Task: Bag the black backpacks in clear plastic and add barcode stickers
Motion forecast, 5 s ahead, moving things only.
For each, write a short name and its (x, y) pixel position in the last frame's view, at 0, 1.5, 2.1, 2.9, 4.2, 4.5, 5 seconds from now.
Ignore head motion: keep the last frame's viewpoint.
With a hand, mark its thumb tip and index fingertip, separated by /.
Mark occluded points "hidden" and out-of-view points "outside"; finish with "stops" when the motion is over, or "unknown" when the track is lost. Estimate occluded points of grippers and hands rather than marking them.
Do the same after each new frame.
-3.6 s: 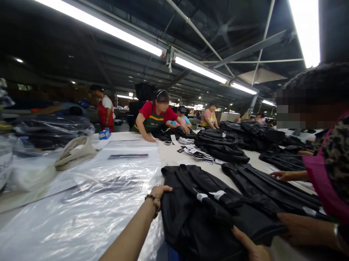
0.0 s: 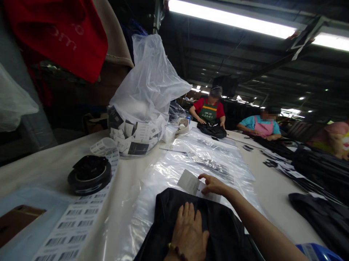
black brand hang tag: (208, 191) (214, 238) (218, 241) (225, 240) (231, 245) (230, 246) (234, 247)
black QR code hang tag: (189, 182) (201, 200) (215, 182) (225, 192) (245, 207) (242, 215) (246, 215)
left hand: (206, 231)/(198, 211) (213, 228)/(210, 222) (214, 233)/(210, 227) (220, 244)/(221, 242) (225, 244)/(217, 241) (226, 243)/(221, 238) (227, 246)/(223, 243)
right hand: (203, 192)/(197, 180) (212, 204)/(206, 189) (228, 194)/(217, 189) (241, 207)/(228, 196) (252, 228)/(267, 209) (249, 232)/(260, 217) (258, 222)/(259, 208)

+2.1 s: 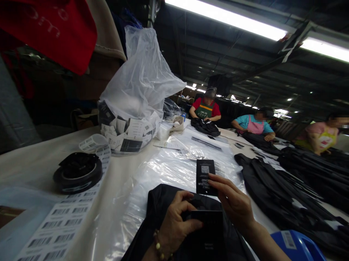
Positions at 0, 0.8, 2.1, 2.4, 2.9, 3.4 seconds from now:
black brand hang tag: (206, 232) (213, 231) (217, 235) (216, 236) (220, 237) (217, 231)
black QR code hang tag: (206, 178) (215, 186) (231, 200) (229, 207) (232, 207) (238, 215)
left hand: (204, 226)/(200, 220) (209, 235)/(210, 233) (213, 235)/(206, 233) (214, 234)/(210, 229) (215, 237)/(211, 234) (211, 233)/(205, 228)
right hand: (218, 189)/(207, 184) (230, 200)/(218, 191) (238, 219)/(251, 201) (235, 223)/(245, 208) (244, 213)/(245, 201) (248, 229)/(253, 219)

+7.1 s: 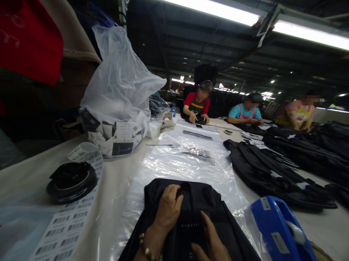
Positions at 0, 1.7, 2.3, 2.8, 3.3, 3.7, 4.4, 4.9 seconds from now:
black backpack: (185, 221) (192, 229) (185, 215) (189, 217) (194, 208) (189, 205) stops
left hand: (181, 195)/(183, 189) (183, 184)/(180, 185) (181, 185)/(180, 181) (183, 184)/(183, 185) (187, 196)/(188, 200) (186, 195)/(187, 197) (185, 195)/(185, 195) (181, 179)/(184, 174)

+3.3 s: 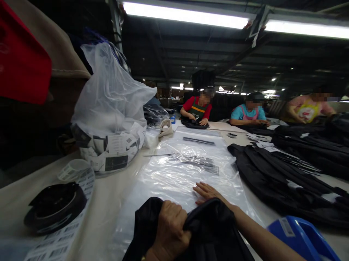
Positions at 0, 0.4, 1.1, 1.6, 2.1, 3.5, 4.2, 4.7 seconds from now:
black backpack: (194, 236) (186, 227) (185, 223) (184, 225) (180, 227) (183, 242) stops
left hand: (183, 221)/(184, 227) (182, 220)/(183, 223) (182, 219)/(181, 221) (177, 197)/(181, 191) (174, 193)/(175, 193) (175, 200)/(176, 186) (167, 183)/(169, 169) (170, 173)/(165, 174)
right hand: (197, 201)/(194, 187) (197, 195)/(194, 184) (193, 184)/(192, 188) (195, 174)/(198, 180) (191, 178)/(194, 184) (192, 186)/(185, 179) (196, 181)/(188, 178) (207, 177)/(202, 177)

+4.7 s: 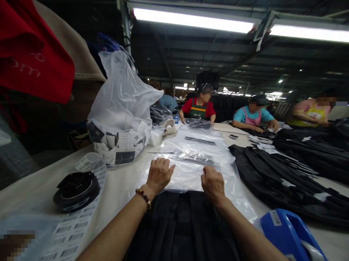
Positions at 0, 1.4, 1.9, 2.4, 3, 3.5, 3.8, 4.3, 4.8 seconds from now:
clear plastic bag: (185, 170) (180, 168) (179, 170) (189, 170) (186, 172) (187, 175) (187, 193) (188, 224) (189, 236)
right hand: (207, 172)/(202, 172) (236, 185)/(230, 183) (237, 189)/(231, 187) (237, 180)/(239, 182) (233, 181)/(231, 183) (232, 196)/(234, 199) (243, 223)/(245, 234) outside outside

